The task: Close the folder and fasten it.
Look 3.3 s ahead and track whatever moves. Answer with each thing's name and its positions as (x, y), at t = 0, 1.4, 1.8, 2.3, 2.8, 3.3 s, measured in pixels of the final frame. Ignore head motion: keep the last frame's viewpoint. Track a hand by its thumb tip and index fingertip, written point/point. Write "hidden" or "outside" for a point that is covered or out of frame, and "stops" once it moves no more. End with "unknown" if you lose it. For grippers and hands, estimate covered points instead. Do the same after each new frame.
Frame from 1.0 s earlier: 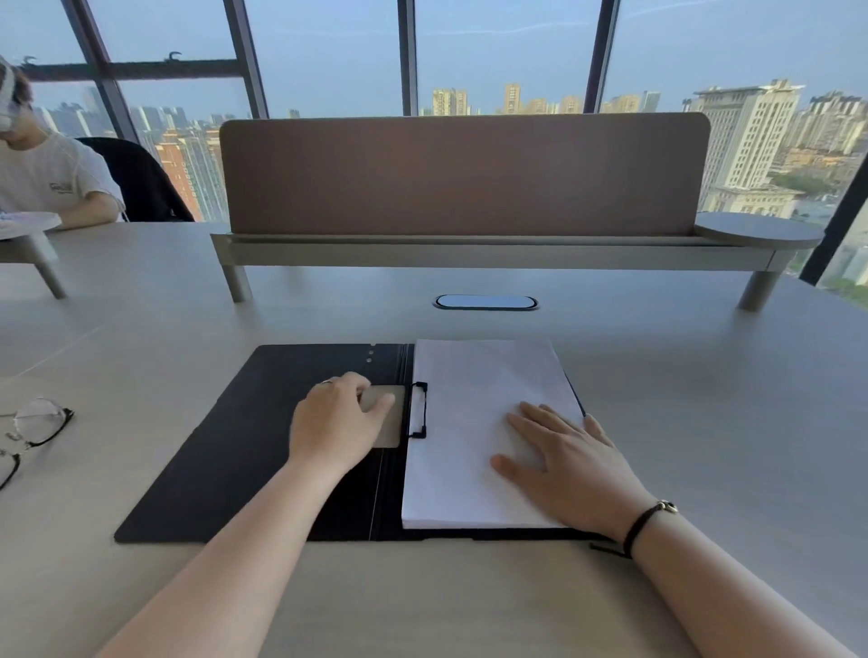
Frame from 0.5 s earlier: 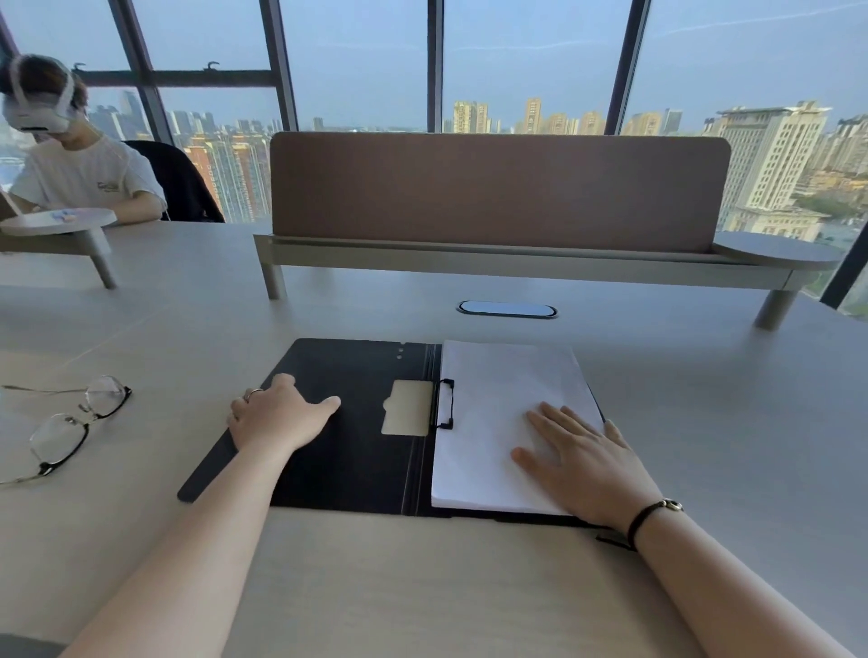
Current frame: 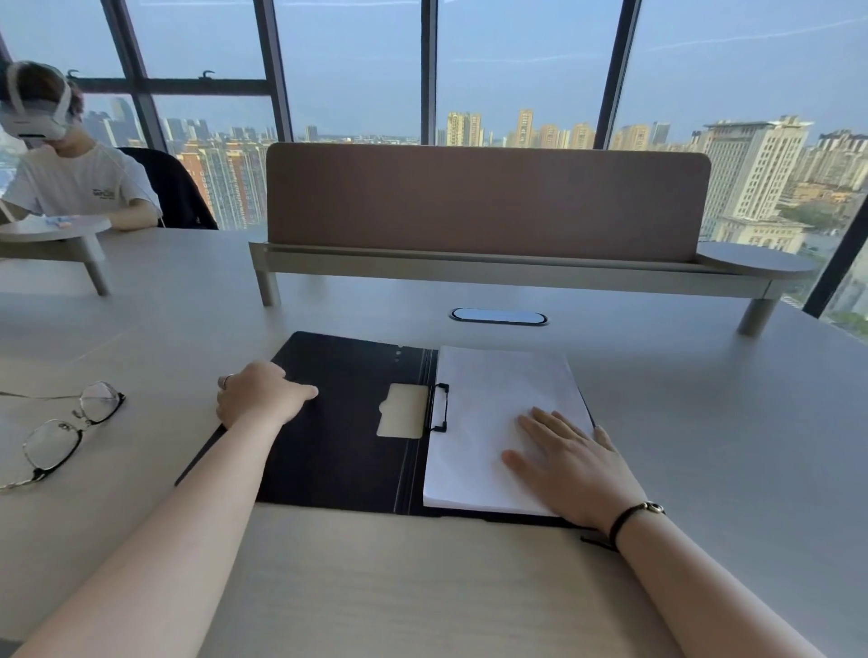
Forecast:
black folder with white papers: (423, 429) (513, 436) (503, 437) (556, 445) (738, 421) (830, 404)
left hand: (313, 392)/(288, 393) (487, 426)/(470, 401) (496, 442)/(469, 401) (533, 443)/(522, 419) (713, 423)/(712, 414) (830, 405)/(810, 392)
right hand: (509, 448)/(516, 416) (571, 450)/(569, 428) (535, 453)/(546, 460) (546, 451)/(558, 449) (733, 423)/(739, 433) (841, 402)/(843, 414)

